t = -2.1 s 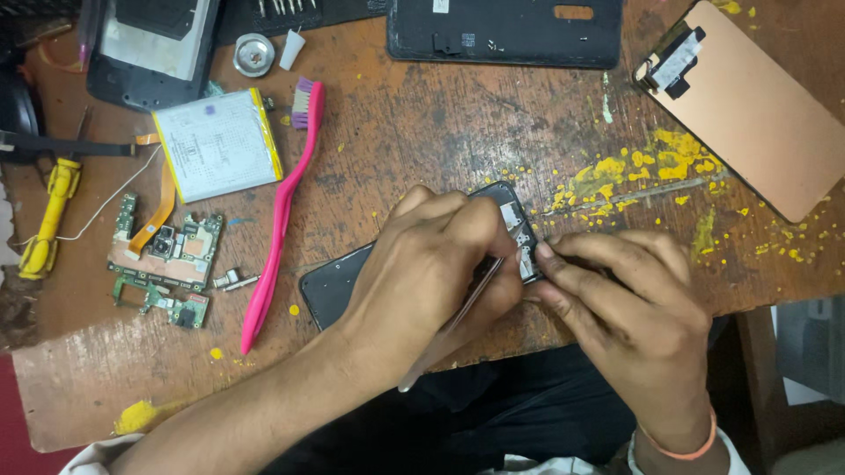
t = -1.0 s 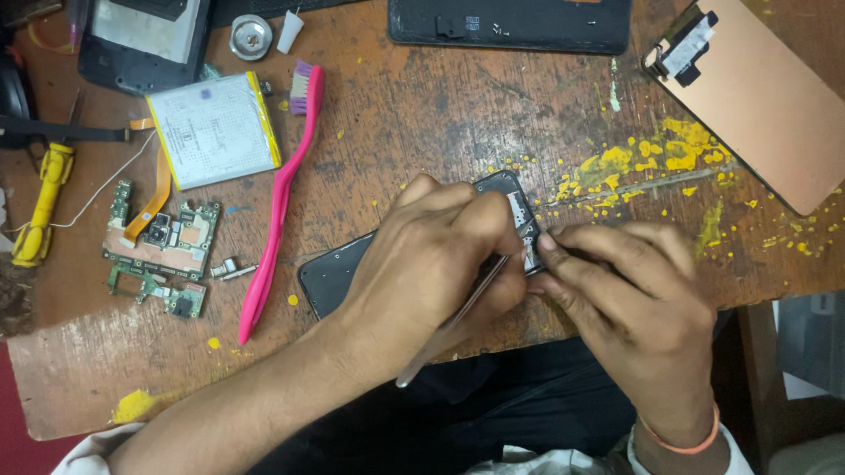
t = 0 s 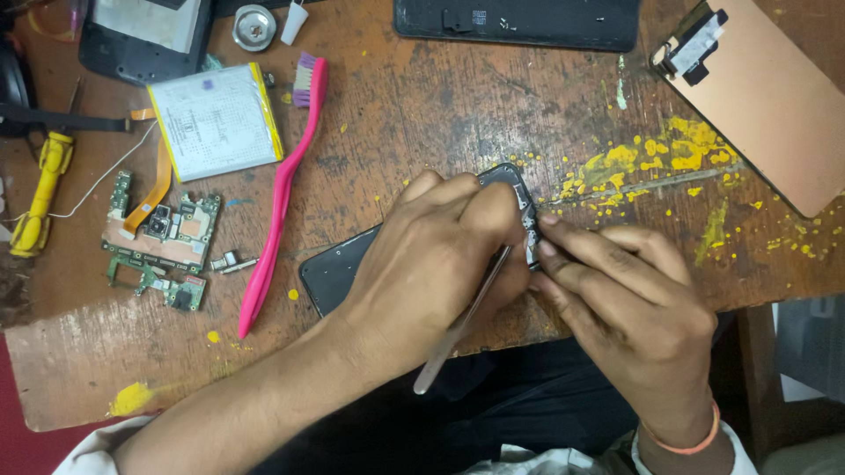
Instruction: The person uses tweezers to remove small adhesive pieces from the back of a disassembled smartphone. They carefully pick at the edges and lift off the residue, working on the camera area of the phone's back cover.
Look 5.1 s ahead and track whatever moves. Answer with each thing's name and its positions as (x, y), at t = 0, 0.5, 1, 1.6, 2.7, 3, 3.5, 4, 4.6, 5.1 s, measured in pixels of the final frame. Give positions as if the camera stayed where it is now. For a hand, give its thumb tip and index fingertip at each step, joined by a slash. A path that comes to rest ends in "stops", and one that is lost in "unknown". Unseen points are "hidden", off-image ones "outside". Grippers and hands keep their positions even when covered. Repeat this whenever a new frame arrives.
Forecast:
metal tweezers: (473, 307) (472, 307) (468, 304) (473, 301) (477, 300) (483, 303) (450, 280) (416, 264) (420, 280) (424, 277)
left hand: (529, 265)/(503, 243) (526, 260)/(499, 240) (523, 267)/(501, 246) (526, 256)/(502, 236) (526, 249)/(495, 228) (523, 247)/(499, 232) (517, 236)/(492, 213) (471, 325)/(412, 198) (420, 268)/(397, 239) (462, 314)/(401, 241)
right hand: (541, 276)/(549, 251) (538, 279)/(549, 254) (538, 274)/(550, 248) (541, 274)/(552, 251) (538, 271)/(553, 249) (537, 271)/(551, 245) (540, 270)/(554, 241) (519, 206)/(542, 177) (507, 172)/(536, 175) (619, 141)/(627, 147)

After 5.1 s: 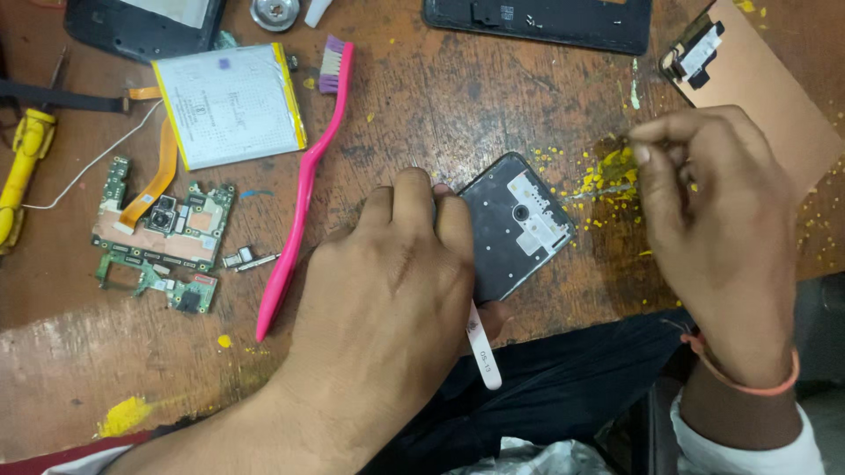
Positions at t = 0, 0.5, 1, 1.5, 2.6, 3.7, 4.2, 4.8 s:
metal tweezers: (457, 280) (460, 282) (459, 294) (458, 292) (452, 292) (454, 294) (456, 296) (465, 303)
black smartphone frame with silver patch: (454, 261) (449, 264) (444, 275) (443, 275) (444, 273) (446, 280) (452, 284) (456, 283)
left hand: (495, 315)/(433, 244) (499, 317)/(429, 238) (452, 275)/(426, 251) (444, 275)/(415, 250) (497, 325)/(411, 254) (449, 284)/(429, 249) (444, 288)/(430, 254) (475, 311)/(449, 251)
right hand: (641, 147)/(646, 152) (546, 197)/(555, 180) (521, 213)/(540, 198) (532, 202)/(551, 191) (519, 158)/(547, 153) (523, 220)/(550, 205) (534, 231)/(545, 198) (578, 138)/(584, 131)

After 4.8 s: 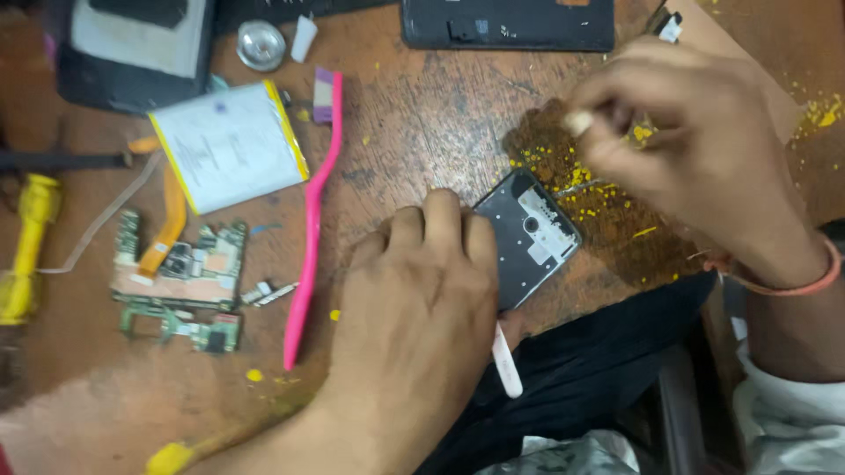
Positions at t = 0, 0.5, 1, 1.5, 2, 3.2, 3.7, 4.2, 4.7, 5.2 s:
metal tweezers: (485, 297) (472, 288) (523, 310) (519, 289) (511, 287) (521, 297) (521, 299) (523, 299) (531, 299) (531, 302)
left hand: (495, 303)/(463, 247) (516, 321)/(471, 199) (544, 257)/(535, 237) (543, 244)/(535, 231) (543, 242)/(532, 226) (545, 254)/(538, 239) (548, 259)/(538, 241) (542, 260)/(543, 239) (546, 266)/(547, 246) (549, 261)/(548, 244)
right hand: (575, 121)/(580, 114) (599, 189)/(621, 143) (575, 290)/(583, 242) (578, 281)/(579, 236) (576, 280)/(576, 229) (571, 274)/(578, 229) (572, 269)/(586, 222) stops

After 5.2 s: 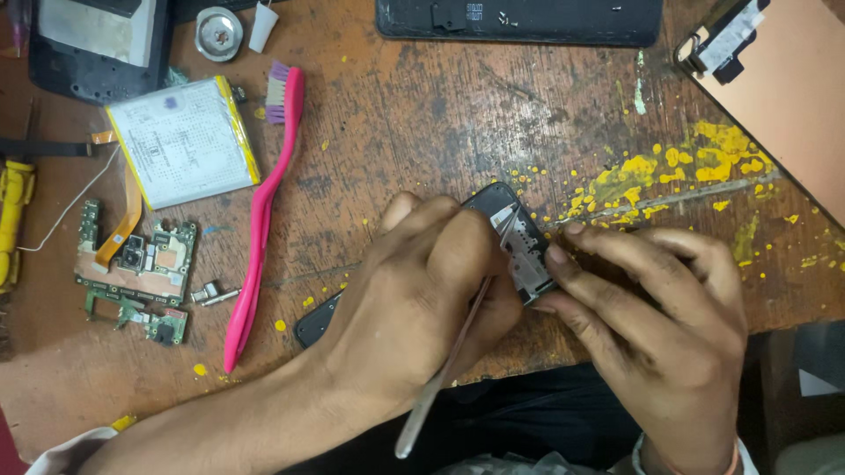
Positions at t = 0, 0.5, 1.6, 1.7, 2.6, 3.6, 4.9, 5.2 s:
left hand: (502, 291)/(488, 278) (503, 287)/(484, 273) (506, 309)/(488, 292) (506, 300)/(486, 286) (504, 301)/(488, 289) (503, 298)/(487, 289) (505, 300)/(488, 288) (509, 301)/(491, 288)

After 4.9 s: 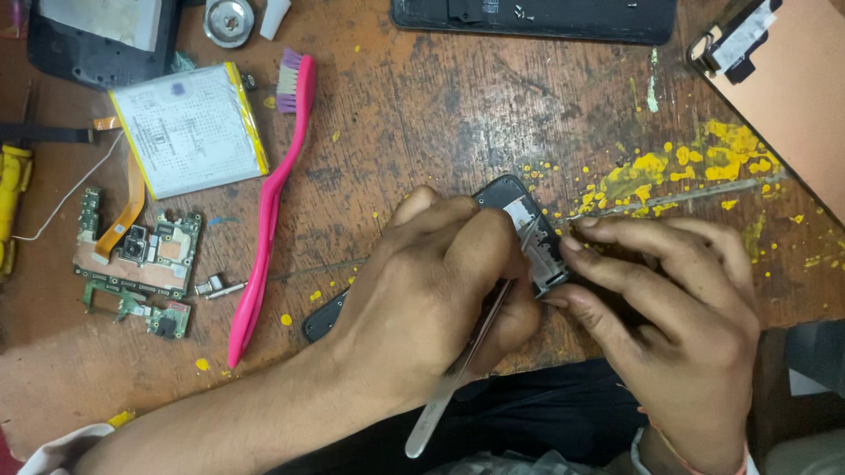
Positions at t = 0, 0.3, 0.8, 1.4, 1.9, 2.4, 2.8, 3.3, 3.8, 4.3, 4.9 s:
metal tweezers: (477, 338) (478, 341) (480, 336) (473, 339) (472, 341) (476, 348) (478, 345) (466, 343) (456, 323) (463, 324) (469, 331)
left hand: (519, 294)/(504, 282) (523, 296)/(507, 282) (516, 286)/(501, 277) (519, 298)/(501, 283) (516, 299)/(502, 284) (515, 306)/(499, 290) (520, 306)/(504, 289) (513, 282)/(501, 278) (507, 265)/(489, 254) (507, 270)/(486, 254) (510, 290)/(499, 275)
right hand: (549, 295)/(572, 240) (552, 293)/(572, 242) (551, 295)/(572, 244) (552, 297)/(572, 246) (549, 295)/(573, 244) (548, 296)/(568, 245) (549, 293)/(573, 242) (562, 268)/(576, 224) (549, 221)/(577, 220) (562, 209)/(591, 211) (587, 252)/(598, 224)

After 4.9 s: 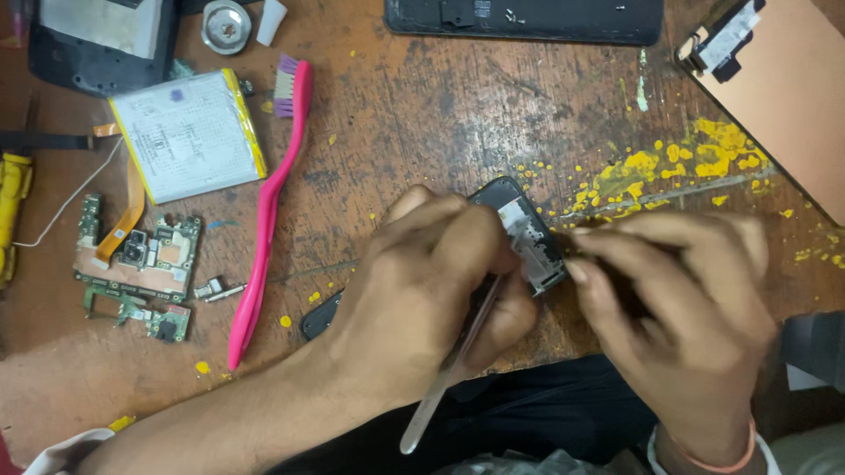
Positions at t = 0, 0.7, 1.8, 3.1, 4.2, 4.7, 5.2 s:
metal tweezers: (469, 331) (477, 331) (476, 339) (457, 316) (472, 334) stops
left hand: (507, 290)/(497, 275) (518, 289)/(501, 269) (510, 291)/(498, 274) (504, 253)/(485, 243) (517, 296)/(497, 287) (516, 295)/(495, 285) (518, 288)/(493, 280)
right hand: (581, 251)/(591, 223) (552, 220)/(561, 211) (633, 219)/(618, 189) (548, 306)/(572, 263) (546, 299)/(577, 255) (543, 299)/(567, 268) (539, 297)/(568, 266)

